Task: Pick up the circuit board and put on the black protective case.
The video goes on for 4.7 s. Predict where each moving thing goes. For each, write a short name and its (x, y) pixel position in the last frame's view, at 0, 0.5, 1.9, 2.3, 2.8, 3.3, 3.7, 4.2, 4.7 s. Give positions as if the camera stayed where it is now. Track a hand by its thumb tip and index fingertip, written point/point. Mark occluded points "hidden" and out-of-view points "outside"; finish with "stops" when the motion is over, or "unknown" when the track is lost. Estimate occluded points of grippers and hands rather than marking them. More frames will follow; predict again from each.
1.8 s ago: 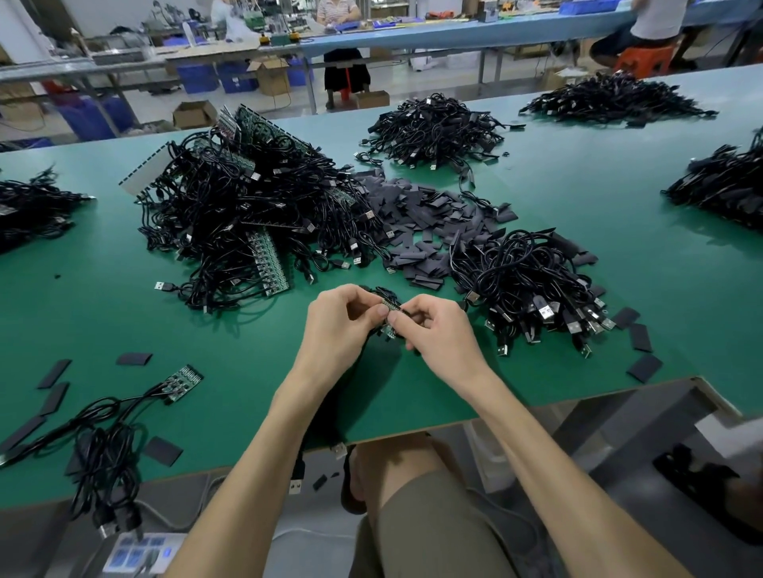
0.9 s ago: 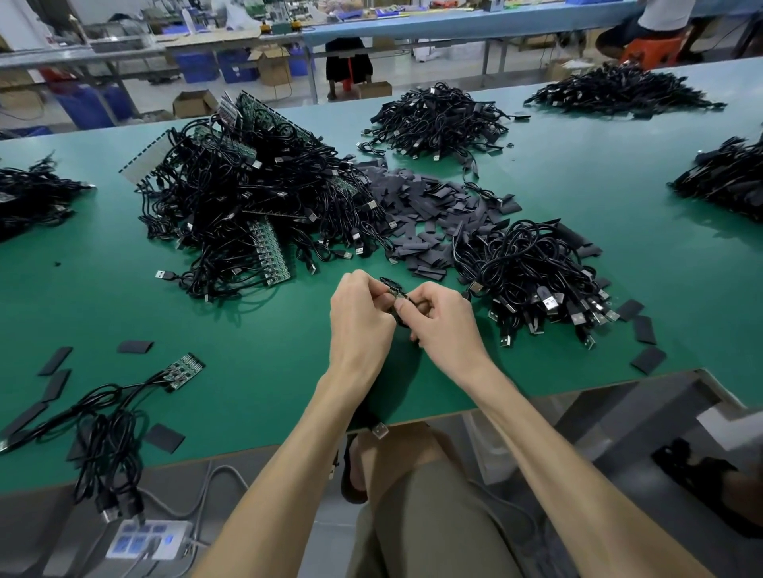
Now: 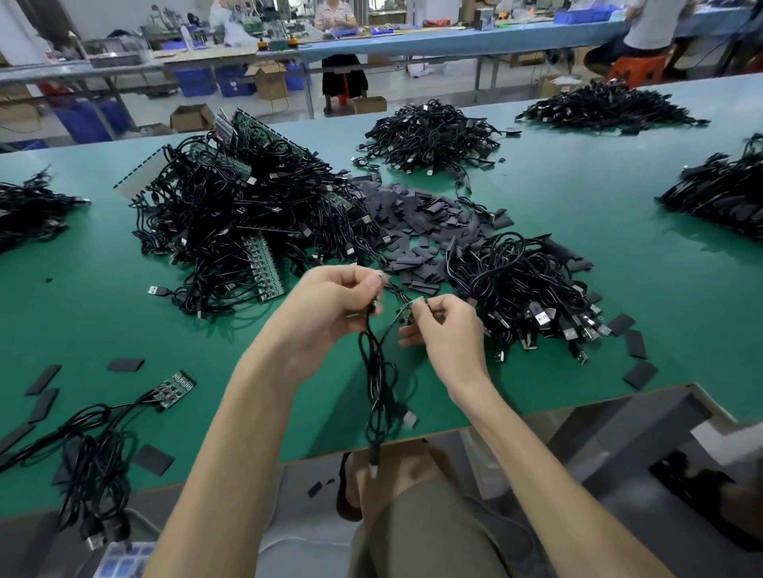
black USB cable with single circuit board: (374, 369) (374, 320) (380, 383) (387, 368) (419, 327) (410, 322) (418, 316) (409, 323) (400, 326)
black USB cable pair with joined circuit boards: (405, 313) (414, 311) (372, 297) (303, 299) (310, 307) (252, 309) (261, 307) stops
left hand: (382, 291)/(382, 294) (339, 257)/(340, 253) (331, 314)/(341, 305) (250, 327)/(265, 300) (369, 299)/(366, 265) (292, 293)/(298, 271) (372, 292)/(386, 281) (399, 284)/(407, 276) (378, 294)/(399, 291)
right hand: (419, 300)/(416, 314) (429, 301)/(424, 312) (351, 343)/(376, 280) (377, 356)/(368, 311) (404, 321)/(406, 285) (402, 322)/(398, 298) (412, 311)/(415, 285) (400, 326)/(401, 289) (391, 330)/(387, 295)

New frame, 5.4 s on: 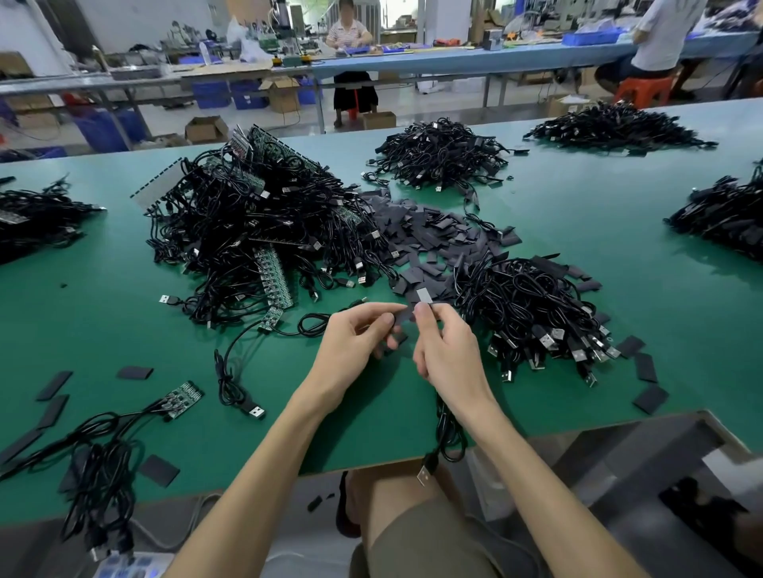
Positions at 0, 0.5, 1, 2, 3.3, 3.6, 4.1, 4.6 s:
black USB cable with single circuit board: (444, 405) (444, 407) (446, 409) (447, 415) stops
black protective sleeve: (402, 315) (397, 326) (377, 319) (380, 326) (380, 340) stops
left hand: (387, 318)/(402, 310) (393, 335)/(399, 318) (366, 330)/(378, 320) (362, 336)/(383, 321) (362, 345)/(378, 334) (369, 343)/(381, 336) (369, 351)/(385, 345) (362, 351)/(382, 338)
right hand: (419, 303)/(410, 319) (419, 304)/(409, 329) (417, 323)/(408, 349) (410, 334)/(427, 360) (388, 336)/(388, 373) (388, 332)/(394, 361) (383, 341)/(393, 367) (391, 335)/(389, 361)

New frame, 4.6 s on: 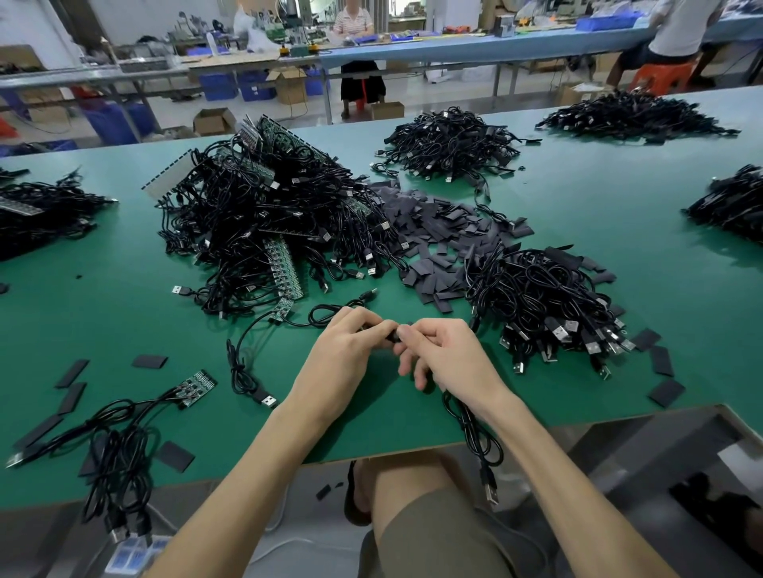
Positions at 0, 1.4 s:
black USB cable with single circuit board: (459, 408) (395, 342)
black protective sleeve: (392, 334) (358, 311)
left hand: (372, 341)/(393, 328) (340, 303)/(348, 303)
right hand: (401, 325)/(400, 351) (393, 346)/(396, 348)

